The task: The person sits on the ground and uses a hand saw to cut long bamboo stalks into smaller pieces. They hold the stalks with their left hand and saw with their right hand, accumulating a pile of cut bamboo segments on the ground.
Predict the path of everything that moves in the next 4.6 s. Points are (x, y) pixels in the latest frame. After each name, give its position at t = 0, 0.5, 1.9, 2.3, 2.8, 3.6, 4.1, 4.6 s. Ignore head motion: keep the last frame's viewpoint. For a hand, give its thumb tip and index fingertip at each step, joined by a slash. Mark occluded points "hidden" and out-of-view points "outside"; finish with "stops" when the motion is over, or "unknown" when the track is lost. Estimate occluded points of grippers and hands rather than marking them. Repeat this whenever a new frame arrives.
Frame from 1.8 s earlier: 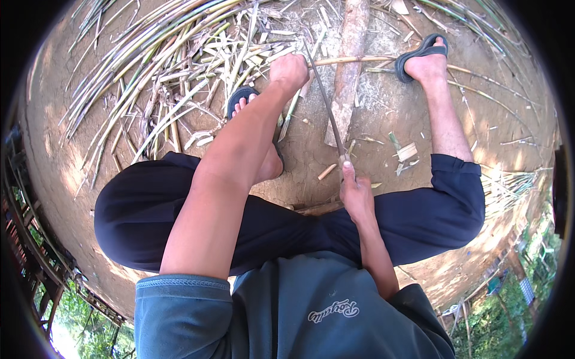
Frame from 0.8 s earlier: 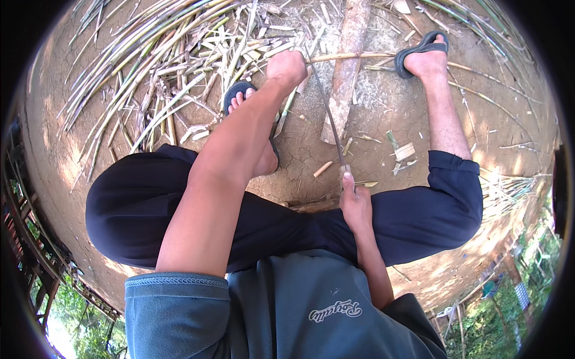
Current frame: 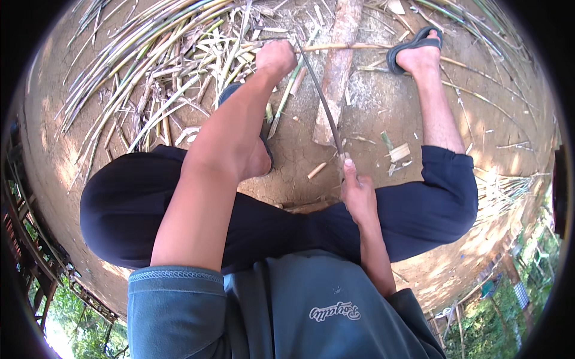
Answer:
hand saw with wooden handle: (331, 121) (326, 110) (329, 117) (332, 124) (344, 140) (337, 118) (339, 119) (328, 101)
left hand: (290, 52)/(282, 51) (294, 71)/(288, 68) (294, 60)/(286, 60) (293, 58)/(285, 60) (289, 62)/(283, 61) (292, 59)/(284, 60) (290, 59)/(284, 56) (295, 64)/(288, 64)
right hand: (347, 153)/(347, 185) (340, 144)/(343, 173) (338, 171)/(335, 185) (339, 182)/(348, 193) (356, 191)/(362, 205) (347, 167)/(349, 177) (347, 168)/(350, 177) (336, 146)/(339, 155)

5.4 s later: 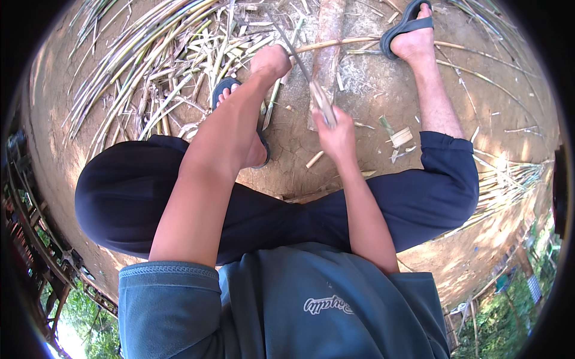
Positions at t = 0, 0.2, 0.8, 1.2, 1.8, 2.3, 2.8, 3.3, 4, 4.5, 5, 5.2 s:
hand saw with wooden handle: (305, 72) (319, 120) (316, 97) (310, 84) (310, 103) (305, 86) (306, 75) (321, 112) (330, 106) (311, 87) (321, 111) (312, 72)
long thin bamboo stalk: (358, 39) (356, 44) (359, 37) (357, 38) (349, 38) (344, 39) (357, 41) (357, 41) (371, 43) (356, 38) (355, 34) (359, 38)
left hand: (286, 62)/(278, 61) (282, 64)/(275, 63) (283, 57)/(276, 56) (282, 58)/(277, 58) (278, 65)/(272, 62) (275, 70)/(270, 69) (285, 65)/(278, 65) (284, 62)/(278, 62) (294, 61)/(289, 61) (285, 61)/(277, 60) (281, 53)/(274, 54) (285, 61)/(279, 60)
right hand: (318, 122)/(322, 128) (325, 149)/(328, 152) (336, 128)/(335, 158) (331, 107)/(331, 139) (330, 125)/(330, 146) (323, 110)/(330, 139) (327, 98)/(328, 135) (348, 143)/(344, 163) (350, 132)/(347, 157) (330, 107)/(333, 131) (342, 141)/(344, 168) (330, 93)/(332, 125)

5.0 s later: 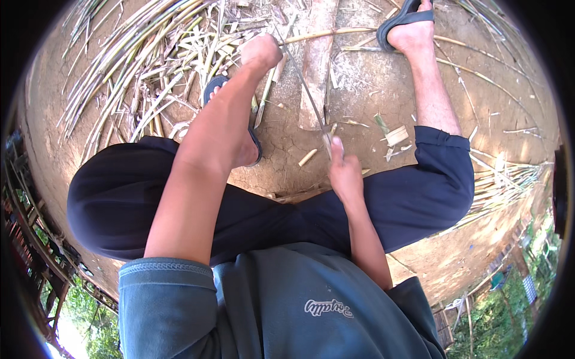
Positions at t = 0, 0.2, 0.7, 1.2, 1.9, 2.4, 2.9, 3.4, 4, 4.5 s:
hand saw with wooden handle: (314, 109) (305, 69) (309, 95) (313, 101) (318, 108) (320, 97) (354, 109) (314, 87) (313, 84) (312, 79)
long thin bamboo stalk: (351, 30) (356, 34) (353, 33) (349, 30) (351, 30) (350, 30) (362, 34) (363, 25) (354, 28) (353, 28)
left hand: (274, 50)/(268, 50) (278, 58)/(273, 56) (277, 58)/(270, 58) (272, 49)/(264, 49) (273, 54)/(268, 53) (277, 50)/(268, 51) (277, 43)/(273, 55) (284, 45)/(277, 42) stops
right hand: (335, 140)/(338, 168) (323, 91)/(326, 123) (329, 125)/(332, 159) (339, 131)/(344, 166) (345, 141)/(346, 176) (347, 138)/(343, 174) (371, 152)/(362, 176) (337, 131)/(338, 159) (334, 114)/(337, 145) (336, 111)/(338, 145)

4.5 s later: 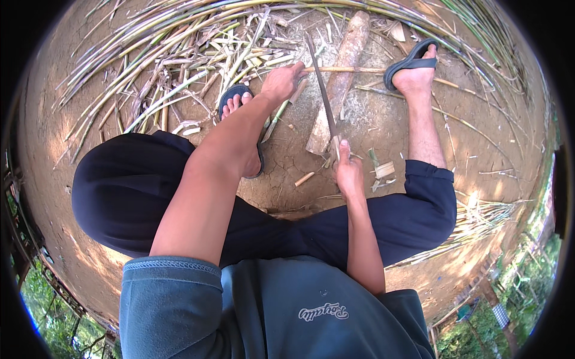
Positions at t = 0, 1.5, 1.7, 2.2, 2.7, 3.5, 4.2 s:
hand saw with wooden handle: (327, 108) (335, 114) (352, 122) (345, 122) (322, 104) stops
right hand: (343, 140)/(338, 170) (348, 152)/(339, 175) (364, 160)/(352, 189) (353, 159)/(344, 186) (336, 133)/(330, 161) (336, 126)/(329, 157) (334, 126)/(328, 159)

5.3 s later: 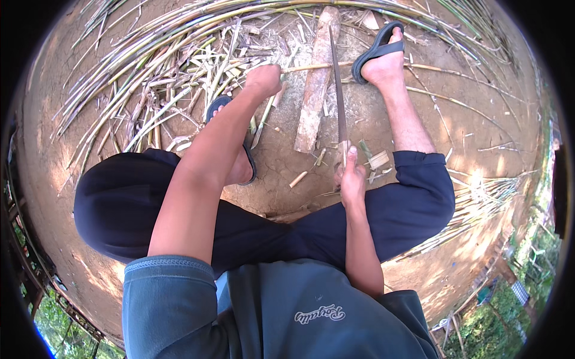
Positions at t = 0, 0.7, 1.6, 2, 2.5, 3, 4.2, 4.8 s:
hand saw with wooden handle: (341, 115) (307, 108) (297, 85) (295, 80) (296, 82) (320, 120) (316, 130) (308, 108)
right hand: (353, 147)/(342, 174) (321, 134)/(320, 165) (309, 102)/(309, 134) (306, 99)/(308, 130) (307, 96)/(308, 128) (333, 158)/(325, 185) (332, 160)/(332, 185) (321, 129)/(326, 159)

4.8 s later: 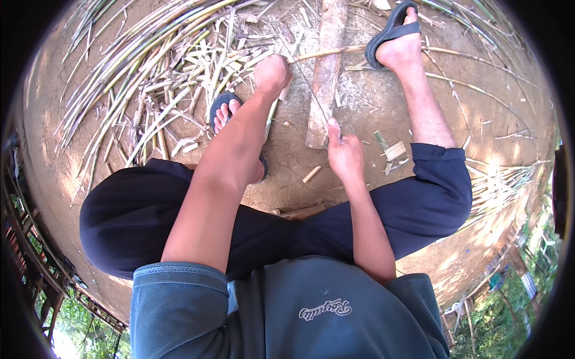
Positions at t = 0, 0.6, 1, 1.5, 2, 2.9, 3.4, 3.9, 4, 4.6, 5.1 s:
hand saw with wooden handle: (317, 101) (383, 139) (322, 106) (321, 111) (321, 115) (311, 97) (305, 73) (302, 71) (308, 92) (316, 94) (306, 77)
long thin bamboo stalk: (351, 48) (360, 47) (348, 46) (343, 45) (342, 44) (341, 44) (344, 46) (342, 44) (336, 45) (341, 44) (344, 47)
left hand: (283, 69)/(280, 69) (297, 59)/(292, 55) (276, 66)/(273, 64) (282, 58)/(274, 58) (280, 57)/(271, 59) (274, 60)/(273, 64) (280, 58)/(280, 62) (278, 59)/(277, 63) (285, 60)/(284, 64) (286, 60)/(286, 64) (281, 64)/(281, 67)
right hand: (333, 125)/(339, 155) (388, 184)/(371, 201) (341, 144)/(337, 175) (339, 146)/(341, 175) (339, 150)/(340, 182) (326, 123)/(328, 154) (324, 104)/(328, 134) (318, 100)/(324, 124) (333, 114)/(335, 136) (338, 125)/(340, 149) (327, 110)/(333, 138)

